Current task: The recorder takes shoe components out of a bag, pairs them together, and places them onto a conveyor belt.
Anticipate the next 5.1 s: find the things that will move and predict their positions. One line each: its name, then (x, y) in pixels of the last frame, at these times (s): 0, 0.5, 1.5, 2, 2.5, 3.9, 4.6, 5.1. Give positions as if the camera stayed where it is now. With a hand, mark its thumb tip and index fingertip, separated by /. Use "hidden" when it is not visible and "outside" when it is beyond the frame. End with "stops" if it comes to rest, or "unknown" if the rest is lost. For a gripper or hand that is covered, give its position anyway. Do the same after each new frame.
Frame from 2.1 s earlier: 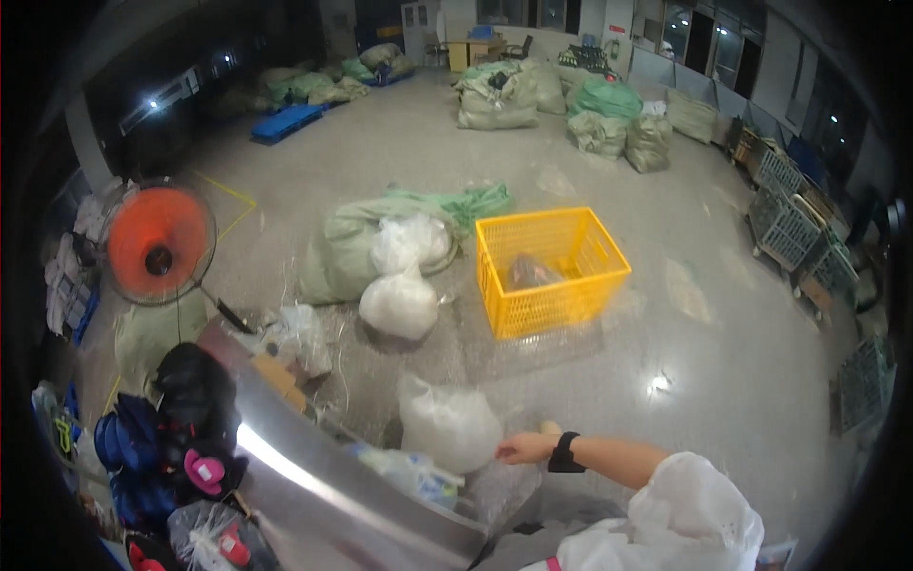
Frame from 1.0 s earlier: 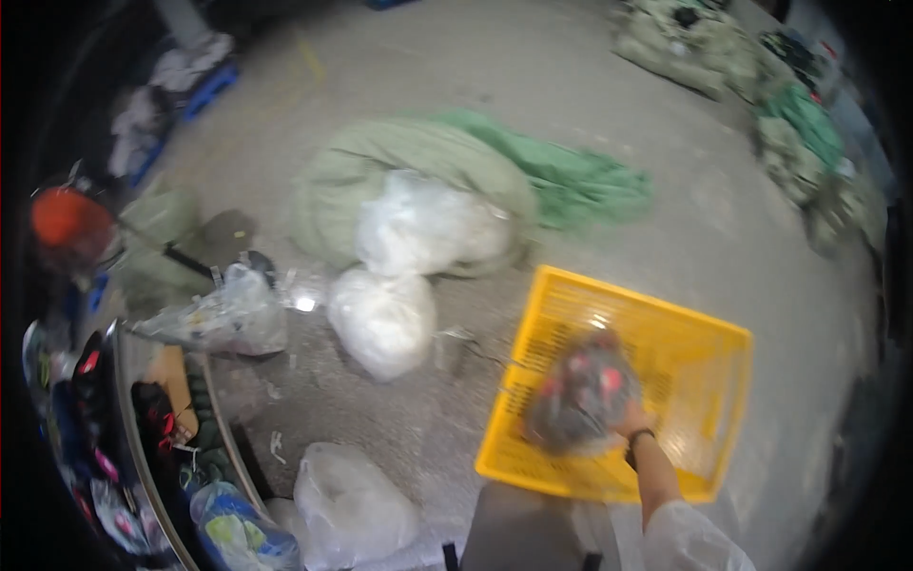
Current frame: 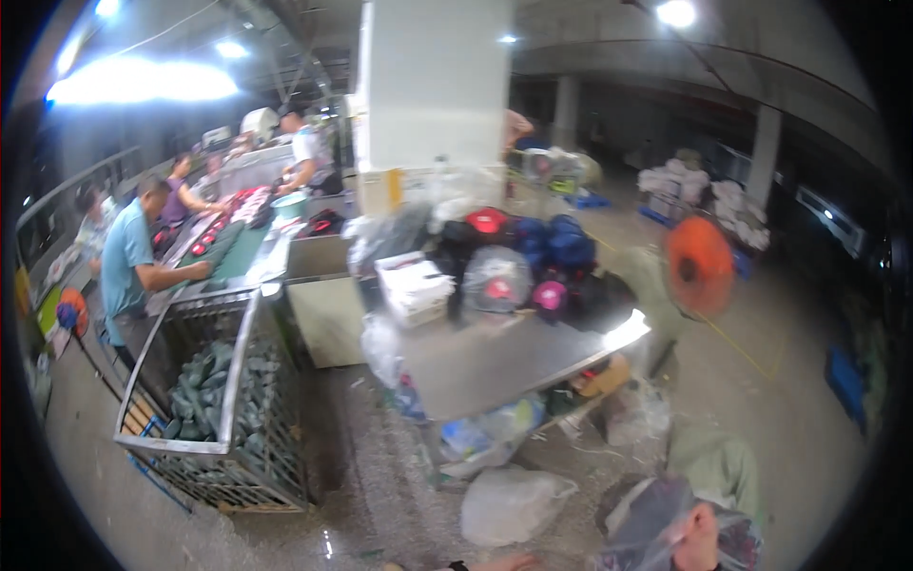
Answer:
clear plastic bag of shoe uppers: (671, 531) (349, 298) (240, 220) (240, 242) (238, 250) (242, 242) (246, 260) (247, 259)
left hand: outside/(536, 561) (310, 339)/(334, 341) (254, 256)/(258, 261) (242, 249)/(237, 251) (241, 254)/(240, 251) (240, 243)/(240, 240) (219, 278)/(214, 284) (226, 279)/(217, 271)
right hand: (679, 523)/(682, 516) (404, 247)/(400, 250) (250, 194)/(245, 192) (257, 237)/(253, 238) (249, 244)/(249, 247) (261, 248)/(254, 246) (275, 243)/(274, 245) (280, 247)/(265, 242)

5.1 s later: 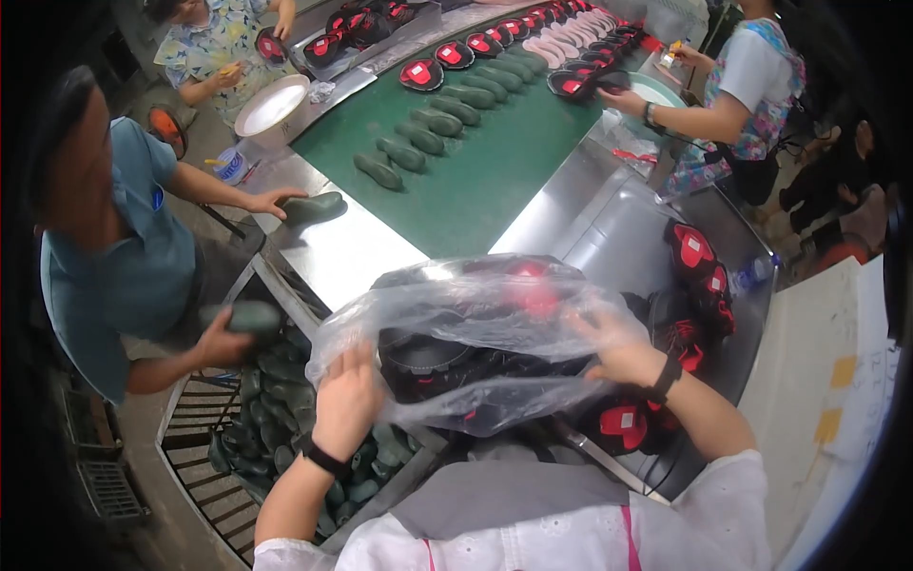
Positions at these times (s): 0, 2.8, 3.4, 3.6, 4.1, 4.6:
clear plastic bag of shoe uppers: (482, 343) (501, 408) stops
black and red shoe upper: hidden (452, 289) (405, 224) (367, 178) (302, 219) (407, 196)
black and red shoe upper: hidden hidden (538, 353) (463, 263) (428, 344) (647, 279)
left hand: (381, 397)/(371, 346) (401, 324)/(429, 268) (363, 271)/(397, 225) (364, 295)/(414, 215) (325, 309)/(361, 242) (399, 276)/(398, 212)
right hand: (588, 370)/(570, 316) (540, 322)/(535, 248) (579, 341)/(605, 318) (519, 311)/(521, 296) (484, 393)/(444, 386) (686, 310)/(689, 266)

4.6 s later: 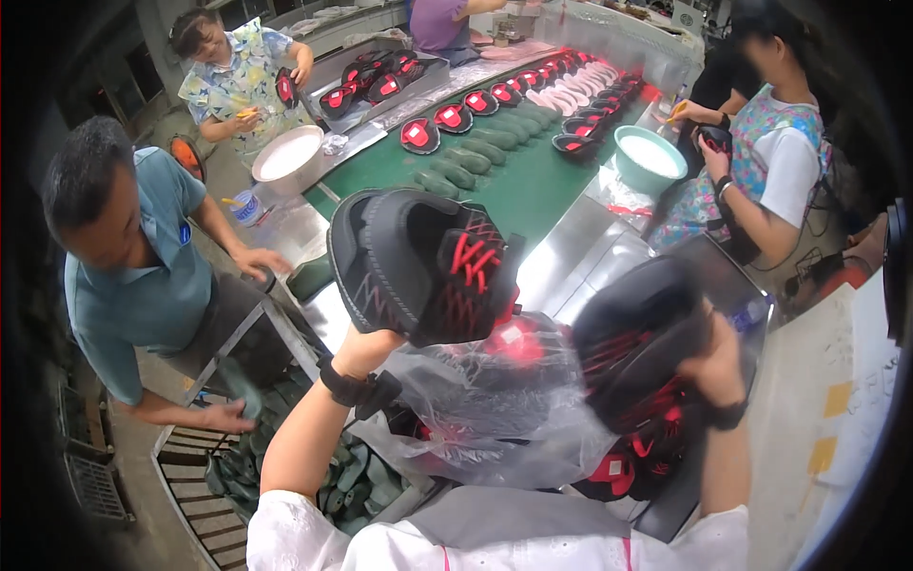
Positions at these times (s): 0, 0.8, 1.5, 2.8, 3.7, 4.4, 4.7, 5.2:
clear plastic bag of shoe uppers: (485, 407) (485, 407) (471, 383) (450, 358) (461, 361) (471, 374) (445, 380) (460, 388)
black and red shoe upper: (425, 267) (466, 208) (458, 221) (339, 184) stops
black and red shoe upper: (642, 343) (526, 287) hidden hidden hidden hidden hidden hidden
black and red shoe upper: hidden hidden hidden hidden hidden (442, 364) (435, 364) (447, 339)
left hand: (415, 337)/(416, 278) (468, 252)/(471, 236) (460, 199)/(453, 202) (379, 400)/(392, 324) (375, 313)/(367, 311) (400, 355)/(379, 314) (378, 360)/(388, 343) (410, 339)/(407, 305)
right hand: (678, 370)/(682, 330) (552, 312)/(541, 299) (591, 384)/(585, 373) (504, 293)/(489, 276) (407, 376)/(384, 339) (438, 412)/(399, 366) (415, 405)/(400, 362) (436, 328)/(418, 316)

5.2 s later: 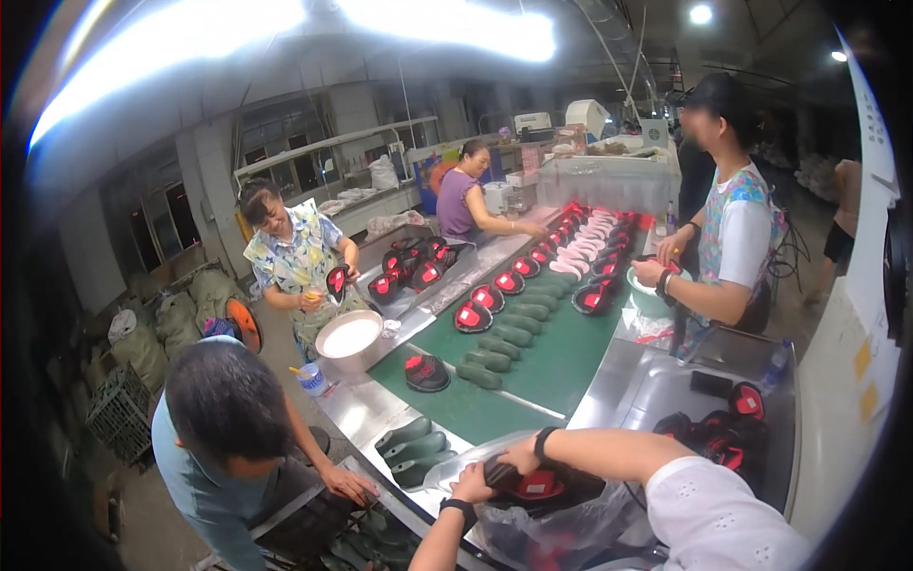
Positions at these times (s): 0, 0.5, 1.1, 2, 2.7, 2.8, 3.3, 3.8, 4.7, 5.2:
clear plastic bag of shoe uppers: (549, 514) (538, 511) (550, 521) (535, 478) stops
black and red shoe upper: (528, 481) (553, 493) (530, 433) (533, 475) (538, 407) (536, 411) (541, 424) (524, 432) (558, 413) (549, 371)
bunch of black and red shoe uppers: hidden hidden hidden hidden (599, 444) (595, 451) (665, 325) (707, 450) (693, 404) hidden
left hand: (492, 491)/(483, 465) (516, 497)/(503, 477) (492, 489)/(489, 480) (503, 469)/(509, 453) (543, 465)/(516, 421) (541, 465)/(514, 428) (503, 437)/(502, 422) (479, 455)/(503, 444) (553, 470)/(545, 445) (518, 394)/(532, 383)
right hand: (518, 474)/(498, 469) (531, 490)/(516, 478) (594, 430)/(570, 403) (596, 496)/(574, 467) (608, 457)/(601, 400) (610, 468)/(610, 407) (683, 320)/(702, 291) (720, 435)/(724, 423) (592, 487)/(611, 411) (591, 373)/(586, 352)

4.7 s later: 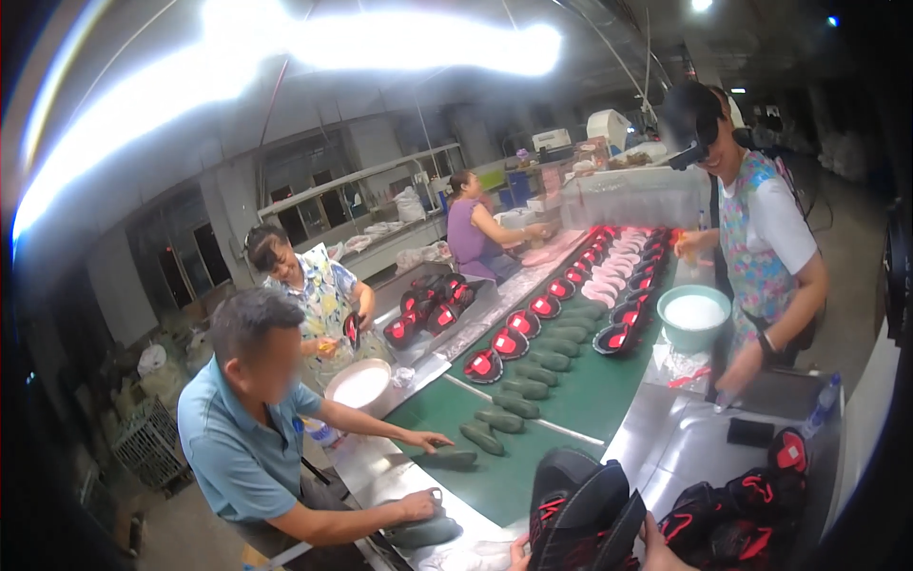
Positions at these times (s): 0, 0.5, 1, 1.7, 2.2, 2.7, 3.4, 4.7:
black and red shoe upper: (573, 511) (550, 477) (558, 492) (585, 457) (718, 464) (759, 489) (463, 489) (445, 429)
bunch of black and red shoe uppers: hidden hidden (605, 529) (652, 564) (758, 526) (756, 549) (704, 535) (714, 528)
left hand: outside/(553, 547) (500, 511)/(529, 488) (550, 565)/(549, 536) (566, 552)/(549, 501) (704, 533)/(707, 512) (716, 557)/(715, 552) (455, 494)/(459, 489) outside/(569, 528)
right hand: outside/(647, 508) (606, 502)/(612, 446) outside/(642, 476) outside/(708, 534) (794, 526)/(795, 496) (799, 504)/(780, 492) outside/(699, 541) (625, 555)/(624, 516)

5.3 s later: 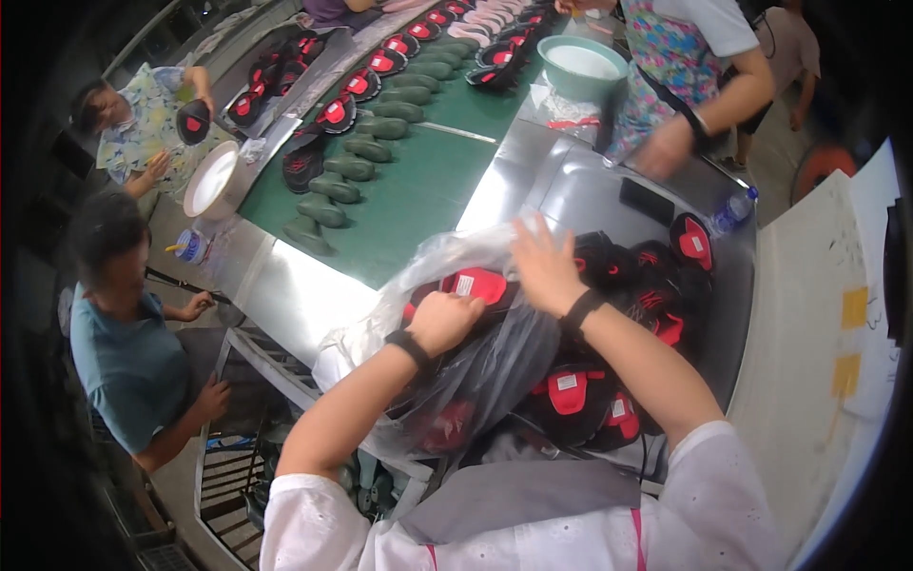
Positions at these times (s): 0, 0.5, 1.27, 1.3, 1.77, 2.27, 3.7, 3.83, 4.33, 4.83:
clear plastic bag of shoe uppers: (456, 350) (385, 480) (385, 480) (385, 480) (385, 480) (385, 480) (508, 290) (518, 314) (543, 368) (494, 394)
black and red shoe upper: (464, 293) (372, 264) (429, 261) (428, 231) (412, 232) (412, 224) (257, 207) stops
black and red shoe upper: hidden hidden (544, 326) (507, 332) (500, 328) (659, 244) (644, 254) (644, 254) hidden hidden
bunch of black and red shoe uppers: hidden hidden hidden hidden hidden (484, 312) (469, 309) (485, 312) (485, 335) (435, 261)
left hand: (470, 325)/(467, 312) (309, 308)/(314, 265) (377, 283)/(373, 250) (392, 291)/(386, 251) (343, 262)/(372, 245) (339, 228)/(345, 224) (479, 349)/(506, 350) (490, 341)/(522, 343) (510, 352)/(519, 352) (411, 287)/(391, 246)
right hand: (526, 271)/(519, 243) (568, 287)/(550, 265) (579, 343)/(548, 267) (556, 358)/(529, 279) (579, 356)/(586, 358) (671, 249)/(682, 255) (522, 317)/(519, 310) (562, 353)/(561, 351) (558, 372)/(545, 357) (571, 356)/(566, 350)

